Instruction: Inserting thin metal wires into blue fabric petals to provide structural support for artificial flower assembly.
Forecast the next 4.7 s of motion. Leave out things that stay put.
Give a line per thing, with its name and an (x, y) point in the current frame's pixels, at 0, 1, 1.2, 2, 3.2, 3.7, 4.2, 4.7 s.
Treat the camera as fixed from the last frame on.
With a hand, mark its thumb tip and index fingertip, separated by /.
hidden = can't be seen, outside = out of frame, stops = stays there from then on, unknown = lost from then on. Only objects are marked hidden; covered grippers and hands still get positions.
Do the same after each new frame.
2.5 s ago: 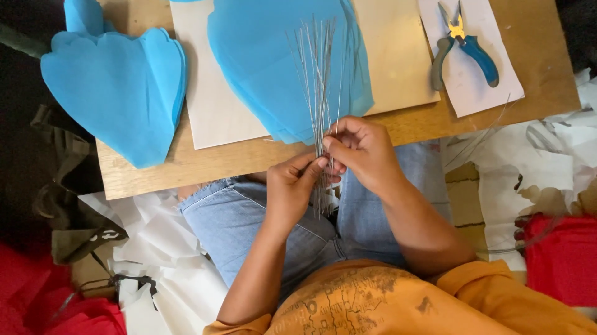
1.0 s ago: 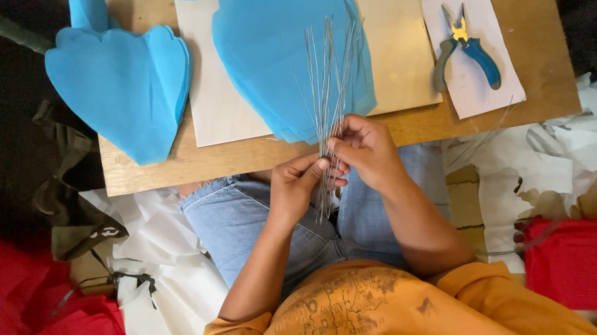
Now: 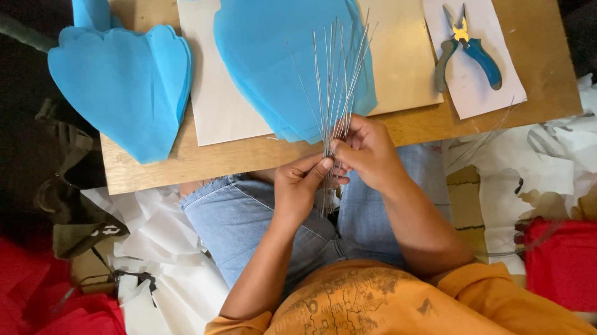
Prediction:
bundle of thin metal wires: (333, 121) (335, 122) (334, 122) (336, 120) (337, 123) (336, 123) (335, 123) (391, 158)
left hand: (332, 159)/(337, 153) (330, 159)/(335, 151) (328, 158)/(334, 151) (333, 160)/(335, 152) (340, 162)/(341, 154) (338, 162)/(340, 154) (338, 162)/(341, 154) (307, 208)/(313, 200)
right hand: (334, 150)/(329, 139) (334, 143)/(329, 136) (332, 143)/(329, 138) (329, 145)/(329, 142) (331, 144)/(326, 139) (332, 148)/(326, 144) (324, 148)/(322, 137) (384, 140)/(377, 166)

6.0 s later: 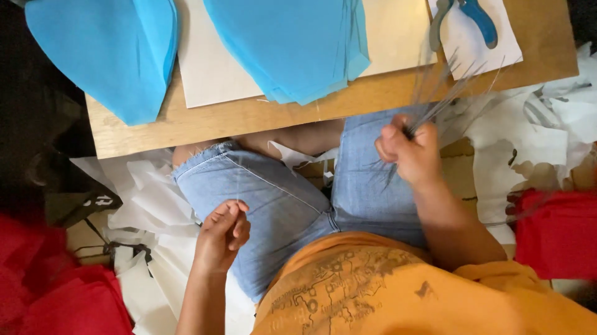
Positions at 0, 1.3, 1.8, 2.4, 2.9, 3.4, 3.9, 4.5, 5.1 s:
bundle of thin metal wires: (412, 126) outside outside (309, 76) (266, 126) (258, 138) outside outside outside
blue fabric petal: (283, 26) (283, 26) (283, 26) (283, 26) (283, 26) (283, 26) (283, 26) (283, 26) outside
left hand: (233, 205)/(246, 203) (255, 25)/(264, 23) (306, 58)/(316, 62) (302, 150)/(292, 120) (246, 85)/(260, 118) (141, 71)/(192, 116) (300, 76)/(261, 27) (285, 39)/outside (301, 1)/outside
right hand: (384, 127)/(395, 148) outside outside/(293, 1) (323, 111)/(305, 112) (302, 152)/(295, 162) (302, 168)/(289, 153) outside outside outside

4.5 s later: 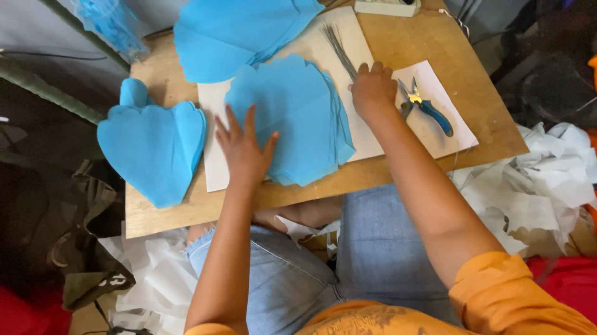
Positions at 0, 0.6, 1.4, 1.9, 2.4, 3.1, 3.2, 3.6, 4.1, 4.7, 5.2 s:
bundle of thin metal wires: (351, 70) (353, 94) stops
left hand: (279, 136)/(254, 106) (291, 113)/(283, 86) (298, 176)/(294, 140) (298, 179)/(282, 124) (295, 182)/(294, 148) (295, 181)/(297, 162) (296, 180)/(298, 162) (294, 181)/(298, 155) (299, 181)/(270, 125) (291, 167)/(294, 149) (294, 180)/(298, 176)
right hand: (356, 82)/(364, 70) (313, 112)/(310, 95) (316, 166)/(317, 162) (319, 160)/(321, 160) (325, 166)/(324, 163) (322, 169)/(325, 164) (315, 170)/(316, 164) (314, 165)/(312, 164) (316, 140)/(319, 146) (302, 118)/(304, 115) (297, 160)/(300, 161)

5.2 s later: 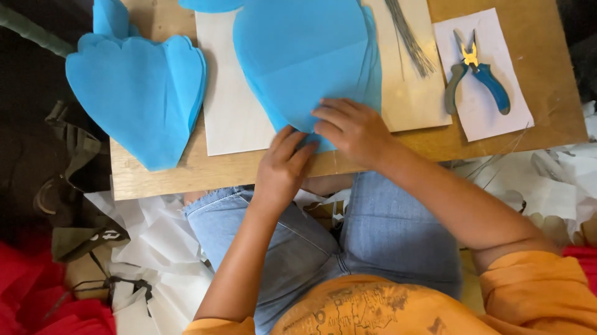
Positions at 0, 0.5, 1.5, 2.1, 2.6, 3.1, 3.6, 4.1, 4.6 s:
blue fabric petal: (301, 58) (301, 66) (300, 68) (300, 68) (300, 68) (302, 60) (304, 38) (302, 55) (299, 52)
left hand: (309, 147)/(315, 143) (302, 147)/(299, 149) (306, 146)/(296, 145) (304, 141)/(302, 141) (305, 144)/(298, 138) (284, 105)/(281, 109) (300, 68)/(289, 52) (273, 70)/(257, 57) (275, 78)/(253, 51)
right hand: (315, 123)/(318, 124) (315, 137)/(317, 137) (314, 137)/(320, 137) (313, 138)/(318, 136) (319, 139)/(321, 139) (324, 131)/(327, 131) (335, 121)/(335, 125) (339, 127)/(344, 133) (340, 130)/(342, 129)

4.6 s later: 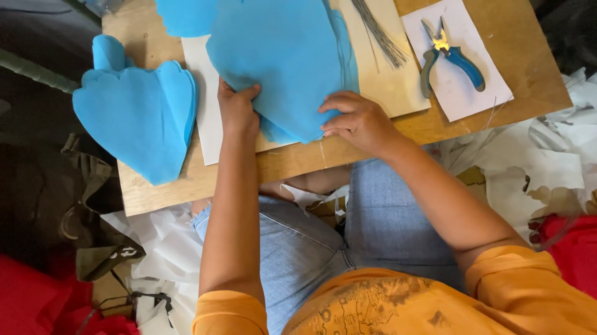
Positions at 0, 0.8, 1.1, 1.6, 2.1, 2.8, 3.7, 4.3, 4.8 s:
blue fabric petal: (276, 58) (283, 61) (281, 62) (279, 60) (276, 61) (292, 45) (293, 56) (293, 50) (291, 54)
left hand: (257, 86)/(234, 61) (301, 142)/(304, 128) (299, 135)/(302, 128) (294, 127)/(296, 123) (262, 93)/(278, 94) (260, 61)/(257, 44) (257, 60)/(245, 29) (251, 58)/(219, 5) (247, 63)/(230, 15)
right hand: (322, 129)/(325, 128) (326, 130)/(321, 119) (326, 135)/(325, 123) (325, 117)/(323, 115) (317, 119)/(315, 119) (303, 126)/(298, 121) (302, 126)/(299, 127) (300, 129)/(298, 122) (300, 123)/(297, 120)

